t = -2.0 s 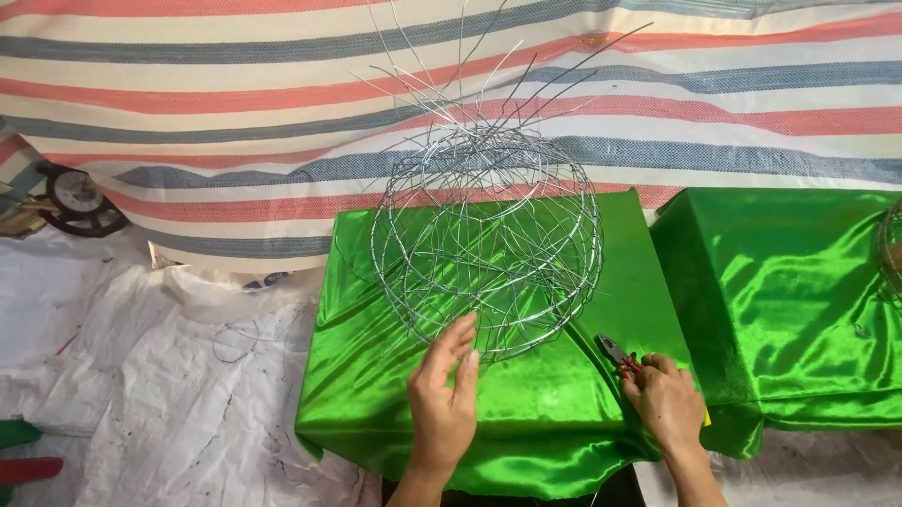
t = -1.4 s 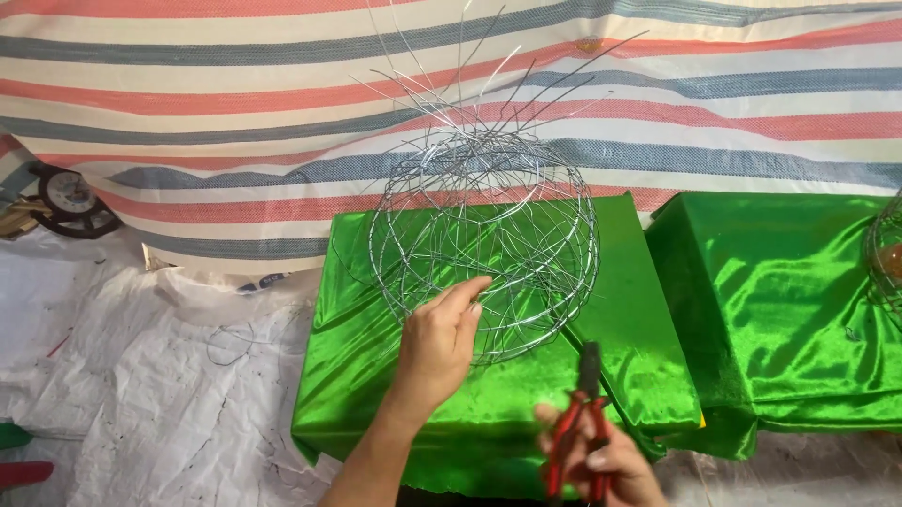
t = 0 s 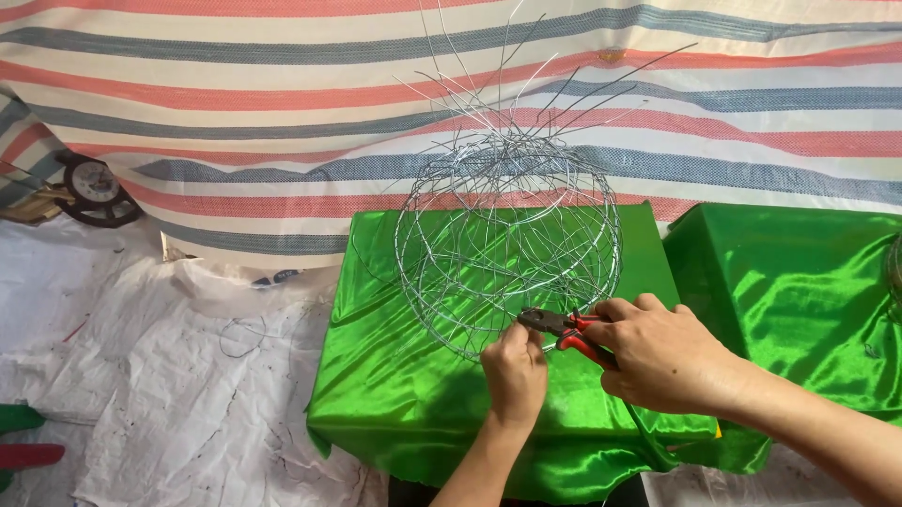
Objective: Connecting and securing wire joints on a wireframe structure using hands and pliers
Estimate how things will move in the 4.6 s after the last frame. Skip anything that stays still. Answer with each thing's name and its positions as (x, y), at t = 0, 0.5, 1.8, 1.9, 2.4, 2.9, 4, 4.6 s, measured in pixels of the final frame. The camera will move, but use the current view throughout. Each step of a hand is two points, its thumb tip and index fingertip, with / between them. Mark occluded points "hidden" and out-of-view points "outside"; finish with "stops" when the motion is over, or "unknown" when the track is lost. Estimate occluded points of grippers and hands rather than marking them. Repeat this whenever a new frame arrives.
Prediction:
red-handled pliers: (578, 331) (579, 323) (522, 379) (524, 381) (527, 379) (525, 377) (535, 385) (535, 388)
left hand: (524, 334)/(538, 336) (529, 323)/(538, 326) (540, 298)/(531, 302) (539, 299)/(531, 304) (548, 315)/(529, 307) (533, 285)/(525, 295) (552, 309)/(554, 303) (560, 311)/(561, 309)
right hand: (609, 368)/(582, 334) (588, 344)/(607, 338) (523, 424)/(503, 387) (524, 424)/(506, 392) (521, 415)/(515, 394) (512, 417)/(504, 383) (524, 415)/(512, 410) (516, 427)/(507, 406)

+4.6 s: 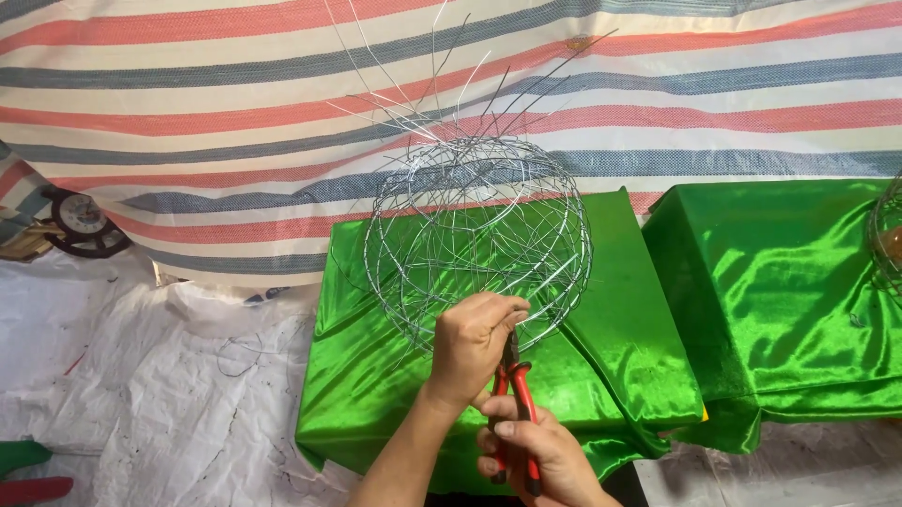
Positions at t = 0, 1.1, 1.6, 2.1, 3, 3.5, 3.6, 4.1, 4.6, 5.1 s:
red-handled pliers: (513, 389) (576, 351) (570, 334) (578, 333) (583, 332) (562, 374) (552, 371) (526, 372) (517, 371) (509, 375)
left hand: (526, 310)/(527, 309) (510, 297)/(510, 291) (511, 304)/(511, 297) (516, 308)/(520, 297) (523, 311)/(539, 313) (505, 301)/(515, 285) (507, 300)/(516, 286) (499, 301)/(511, 287) (491, 294)/(500, 287) (494, 292)/(500, 286)
right hand: (495, 430)/(486, 409) (589, 375)/(576, 347) (576, 353)/(579, 335) (584, 354)/(592, 331) (594, 338)/(580, 302) (567, 425)/(548, 387) (548, 424)/(546, 401) (522, 420)/(510, 389) (504, 416)/(505, 395) (495, 410)/(494, 408)

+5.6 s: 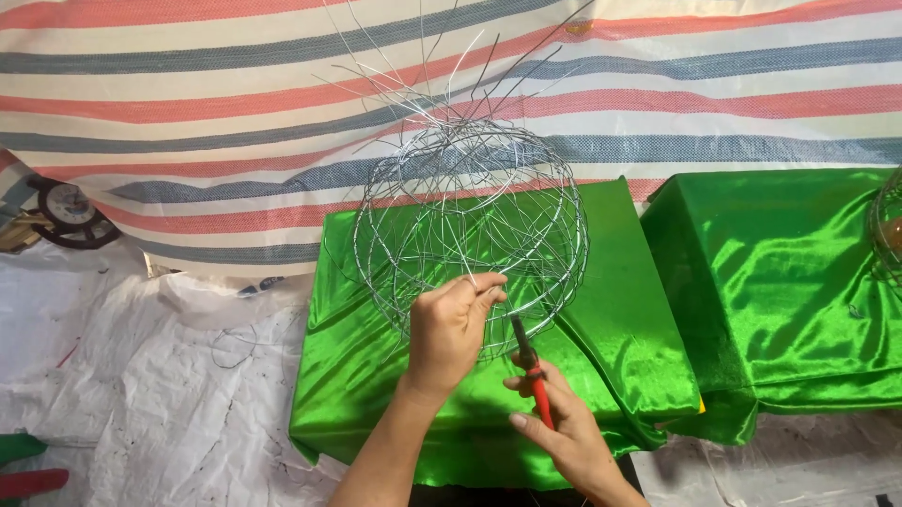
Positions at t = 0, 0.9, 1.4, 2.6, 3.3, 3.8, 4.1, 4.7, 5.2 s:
red-handled pliers: (534, 375) (527, 370) (523, 373) (513, 372) (517, 369) (514, 376) (525, 384) (515, 368) (522, 379)
left hand: (497, 290)/(502, 280) (495, 285)/(511, 277) (505, 282)/(514, 273) (509, 278)/(513, 275) (511, 282)/(515, 271) (487, 272)/(500, 271) (496, 278)/(507, 276) (493, 278)/(502, 275) (509, 284)/(511, 278)
right hand: (511, 417)/(504, 388) (524, 410)/(521, 403) (524, 422)/(499, 397) (507, 415)/(495, 391) (508, 410)/(509, 403) (510, 420)/(490, 393) (530, 431)/(509, 407) (521, 406)/(513, 396) (544, 413)/(510, 396)

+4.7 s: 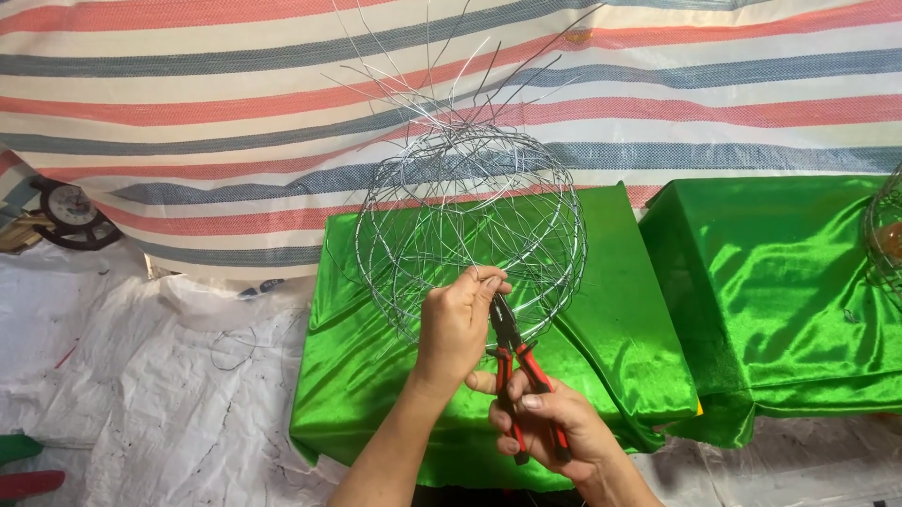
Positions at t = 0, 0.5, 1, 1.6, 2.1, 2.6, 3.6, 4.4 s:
red-handled pliers: (517, 366) (525, 377) (612, 345) (603, 357) stops
left hand: (495, 279)/(504, 276) (511, 285)/(513, 280) (466, 323)/(460, 302) (486, 314)/(476, 283) (510, 306)/(515, 287) (508, 293)/(503, 291) (501, 284)/(505, 276) (503, 371)/(486, 334)
right hand: (523, 406)/(515, 396) (546, 413)/(511, 396) (591, 368)/(603, 363) (534, 360)/(534, 343) (498, 319)/(488, 309) (488, 318)/(480, 314) (505, 326)/(509, 289) (509, 321)/(509, 301)

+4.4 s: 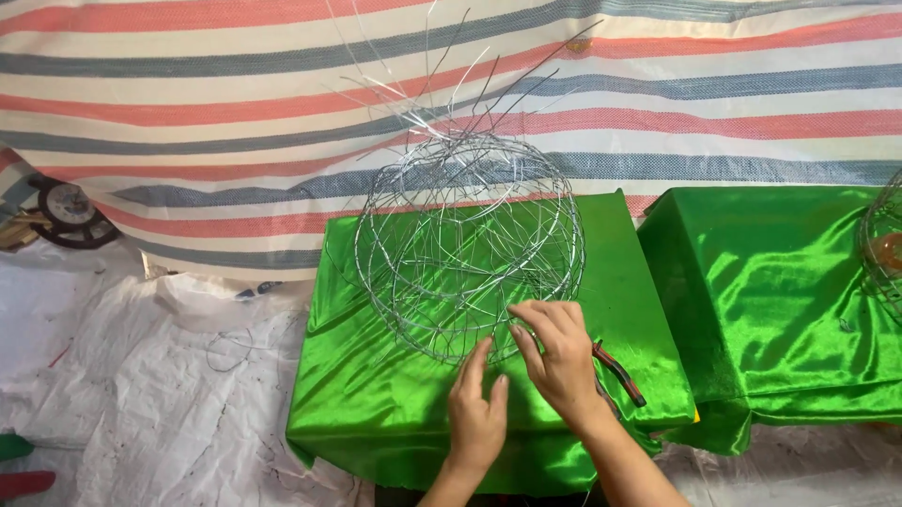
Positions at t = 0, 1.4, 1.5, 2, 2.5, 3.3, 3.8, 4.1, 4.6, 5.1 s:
left hand: (504, 376)/(487, 339) (483, 365)/(473, 344) (475, 360)/(468, 339) (487, 335)/(485, 316) (488, 337)/(482, 319) (487, 348)/(474, 320) (464, 271)/(471, 235) (525, 245)/(506, 244) (491, 226)/(491, 217) (467, 218)/(488, 215)
right hand: (511, 327)/(512, 307) (509, 320)/(513, 305) (513, 326)/(517, 312) (508, 325)/(509, 311) (522, 321)/(509, 321) (509, 328)/(504, 316) (511, 284)/(502, 261) (504, 280)/(500, 270) (495, 298)/(493, 296) (500, 298)/(499, 294)

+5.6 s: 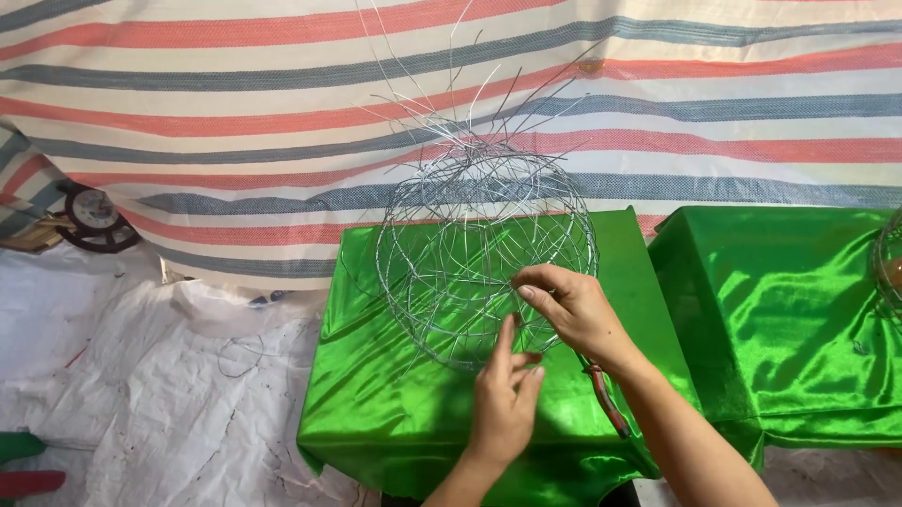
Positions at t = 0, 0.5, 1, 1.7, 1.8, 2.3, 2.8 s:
left hand: (542, 367)/(508, 317) (554, 354)/(532, 310) (494, 360)/(491, 338) (508, 359)/(498, 330) (500, 355)/(495, 331) (540, 400)/(493, 347) (550, 385)/(489, 335)
right hand: (520, 292)/(513, 282) (514, 299)/(519, 300) (540, 292)/(534, 282) (570, 367)/(567, 353) (566, 374)/(564, 359) (527, 334)/(520, 317) (505, 338)/(520, 340)

